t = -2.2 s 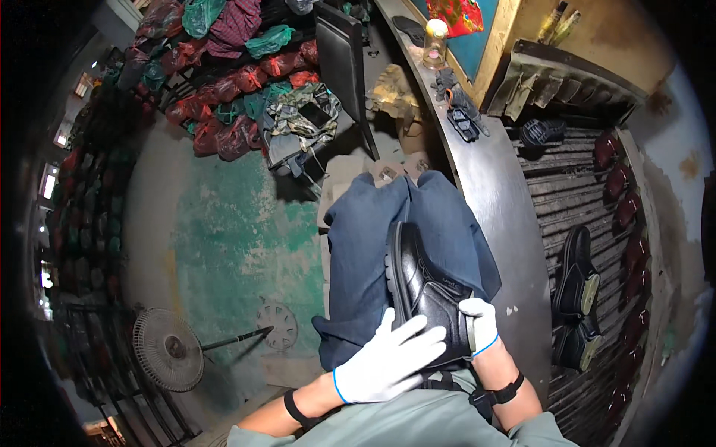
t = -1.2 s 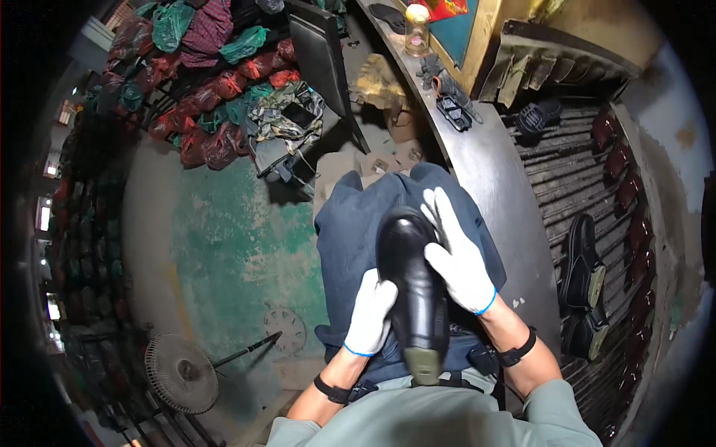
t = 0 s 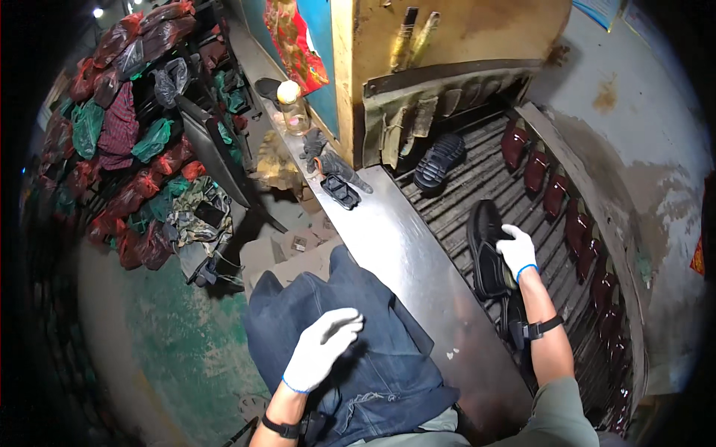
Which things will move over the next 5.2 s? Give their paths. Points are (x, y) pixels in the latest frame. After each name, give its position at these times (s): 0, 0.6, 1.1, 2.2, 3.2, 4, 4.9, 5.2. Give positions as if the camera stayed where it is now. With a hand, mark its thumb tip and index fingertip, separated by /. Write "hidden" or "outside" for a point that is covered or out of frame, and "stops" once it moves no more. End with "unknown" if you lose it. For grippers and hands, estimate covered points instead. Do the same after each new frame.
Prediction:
black leather shoe: hidden hidden hidden (337, 398) (260, 425) (326, 357) (290, 334) (268, 325)
black rubber sole: (439, 162) (423, 205) (324, 361) (285, 356) (269, 336) (377, 398) (316, 351) (312, 353)
left hand: (349, 330)/(353, 312) (340, 297)/(350, 274) (320, 349)/(300, 316) (227, 326)/(275, 289) (259, 398)/(287, 306) (370, 410)/(383, 392) (318, 365)/(286, 341) (314, 364)/(297, 352)
right hand: (495, 241)/(504, 218) (442, 235)/(444, 210) (394, 160)/(427, 143) (385, 429)/(401, 355) (350, 421)/(351, 364) (375, 426)/(352, 406) (343, 357)/(333, 322) (331, 360)/(325, 325)

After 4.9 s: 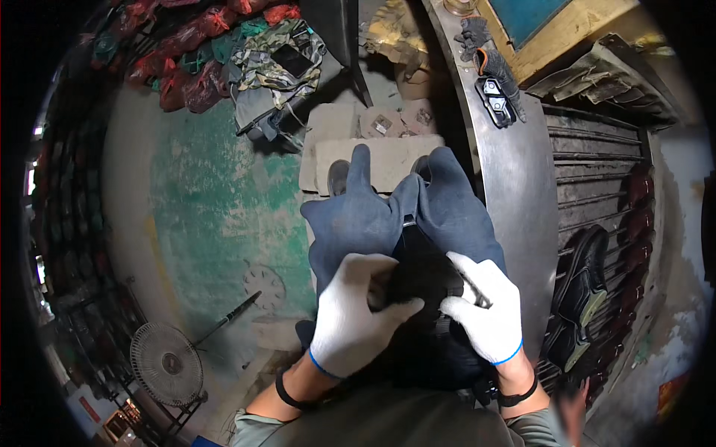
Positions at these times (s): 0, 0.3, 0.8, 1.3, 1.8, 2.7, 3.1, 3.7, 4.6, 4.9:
black leather shoe: (423, 279) (418, 247) (437, 330) (436, 324) (411, 359) (476, 303) (586, 239) (588, 251) stops
black rubber sole: (421, 293) (424, 301) (389, 308) (409, 331) (406, 335) (456, 312) (570, 232) (572, 245) (574, 269) (574, 269)
black leather shoe: hidden hidden hidden hidden hidden hidden hidden hidden (512, 229) (547, 278)
black rubber sole: hidden hidden hidden hidden hidden hidden hidden hidden (566, 283) (620, 309)
left hand: (411, 308)/(382, 265) (414, 312)/(399, 291) (437, 397)/(429, 359) (397, 269)/(395, 235) (412, 371)/(378, 278) (477, 366)/(476, 300) (424, 320)/(436, 302) (424, 273)/(434, 257) (579, 324)/(595, 275) (575, 350)/(596, 323)
right hand: (442, 307)/(451, 261) (435, 312)/(456, 270) (484, 353)/(449, 328) (463, 345)/(436, 320) (412, 400)/(458, 313) (506, 347)/(495, 311) (590, 249)/(606, 228) (557, 90)/(561, 95) (494, 278)/(515, 254) (513, 306)/(535, 275)

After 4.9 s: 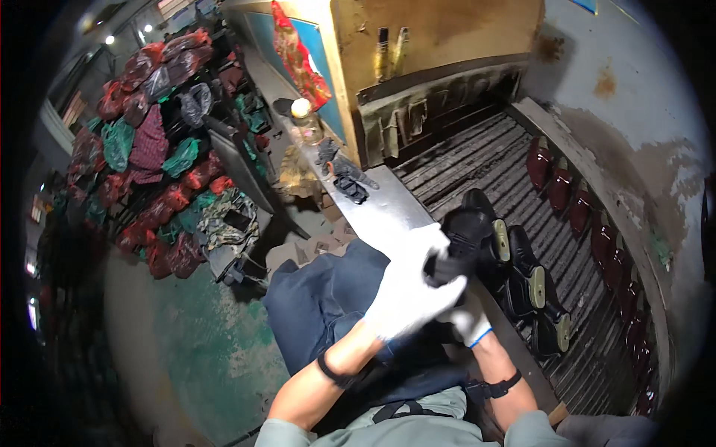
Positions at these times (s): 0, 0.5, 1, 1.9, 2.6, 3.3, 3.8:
black leather shoe: (453, 274) (446, 272) (398, 292) (328, 328) (328, 329) (357, 328) (311, 316)
black rubber sole: (461, 235) (349, 337) (323, 344) (290, 279) (313, 317) (387, 393) (338, 354)
left hand: (455, 291)/(442, 260) (344, 319)/(313, 287) (294, 306)/(325, 284) (253, 307)/(301, 256) (313, 359)/(306, 286) (388, 400)/(396, 383) (333, 377)/(320, 347)
right hand: (437, 311)/(444, 279) (482, 300)/(428, 272) (403, 351)/(422, 280) (372, 387)/(373, 322) (346, 352)/(333, 292) (390, 423)/(358, 407) (351, 378)/(336, 348)

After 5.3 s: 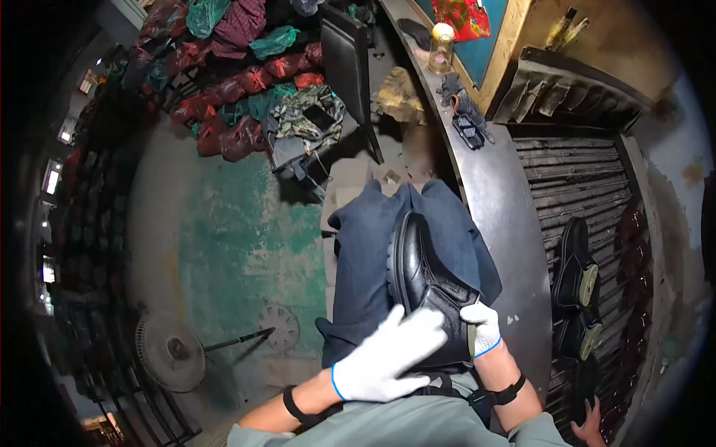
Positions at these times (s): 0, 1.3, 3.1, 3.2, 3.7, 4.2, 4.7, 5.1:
black leather shoe: (434, 291) (401, 301) (568, 229) stops
black rubber sole: (396, 274) (375, 249) hidden hidden (550, 231) stops
black leather shoe: hidden hidden hidden hidden (517, 249) (499, 261) (435, 271) (429, 263)
black rubber sole: hidden hidden (551, 152) (549, 170) (442, 269) (416, 279) (404, 187) (408, 188)
left hand: (421, 367)/(433, 325) (398, 276)/(392, 228) (460, 189)/(464, 185) (476, 178)/(475, 165) (433, 191)/(437, 180) (411, 225)/(427, 202) (383, 201)/(428, 164) (376, 210)/(430, 165)
right hand: (466, 310)/(437, 287) (413, 377)/(425, 281) (548, 147)/(552, 133) (560, 180)/(553, 162) (513, 296)/(531, 248) (512, 320)/(499, 267) (433, 343)/(472, 281) (425, 337)/(458, 277)

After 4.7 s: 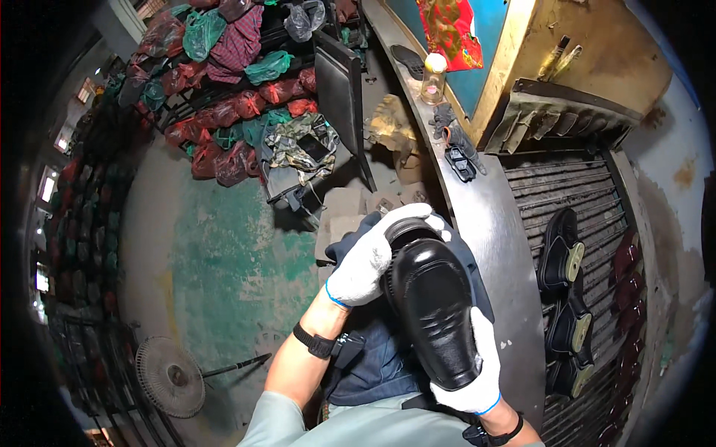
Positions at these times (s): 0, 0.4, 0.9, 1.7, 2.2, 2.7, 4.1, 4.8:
black leather shoe: (434, 307) (429, 303) (426, 294) (420, 296) (411, 273) (406, 256) (426, 315) (389, 331)
black rubber sole: (406, 235) (409, 232) (414, 255) (441, 363) (416, 311) (414, 280) (395, 293) (422, 320)
left hand: (388, 251)/(428, 209) (382, 263)/(430, 209) (422, 330)/(440, 225) (419, 378)/(436, 360) (409, 327)/(400, 290) (399, 296)/(387, 274) (378, 295)/(397, 283) (347, 295)/(390, 292)
right hand: (433, 373)/(469, 316) (425, 368)/(456, 313) (413, 339)/(434, 285) (460, 404)/(443, 390) (436, 336)/(435, 300) (430, 308)/(437, 271) (447, 369)/(443, 306) (438, 294)/(431, 260)

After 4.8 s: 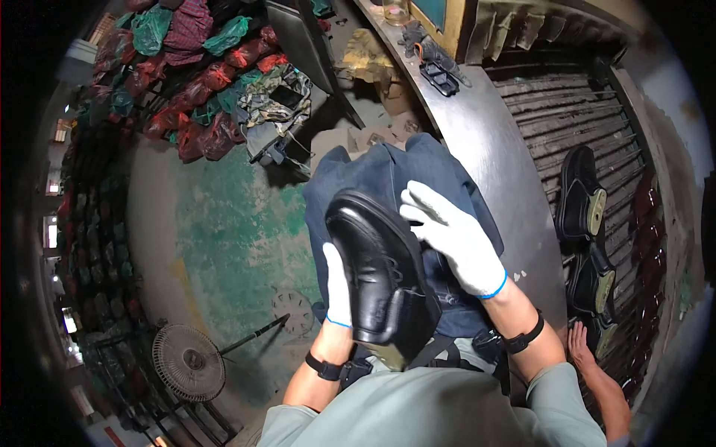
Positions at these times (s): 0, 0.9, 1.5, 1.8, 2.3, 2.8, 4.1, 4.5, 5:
black leather shoe: (378, 279) (421, 291) (567, 146) (574, 166) stops
black rubber sole: (416, 263) (388, 306) (548, 148) hidden hidden hidden hidden (560, 172) (560, 172)
black leather shoe: hidden hidden hidden hidden hidden (534, 133) (513, 202) (514, 213) (533, 227)
black rubber sole: hidden hidden hidden hidden hidden (582, 97) (602, 66) (430, 247) (398, 274)
left hand: (327, 244)/(376, 233) (378, 189)/(393, 190) (385, 186)/(398, 184) (385, 174)/(395, 170) (393, 151)/(402, 157) (493, 146)/(498, 122) (590, 61)/(592, 52) (399, 324)/(403, 305) (382, 211)/(394, 181)
right hand: (420, 232)/(411, 190) (462, 343)/(434, 260) (576, 147)/(586, 130) (504, 66)/(533, 64) (512, 78)/(515, 73) (524, 166)/(555, 142) (501, 244)/(531, 213) (506, 251)/(534, 214) (553, 292)/(519, 236)

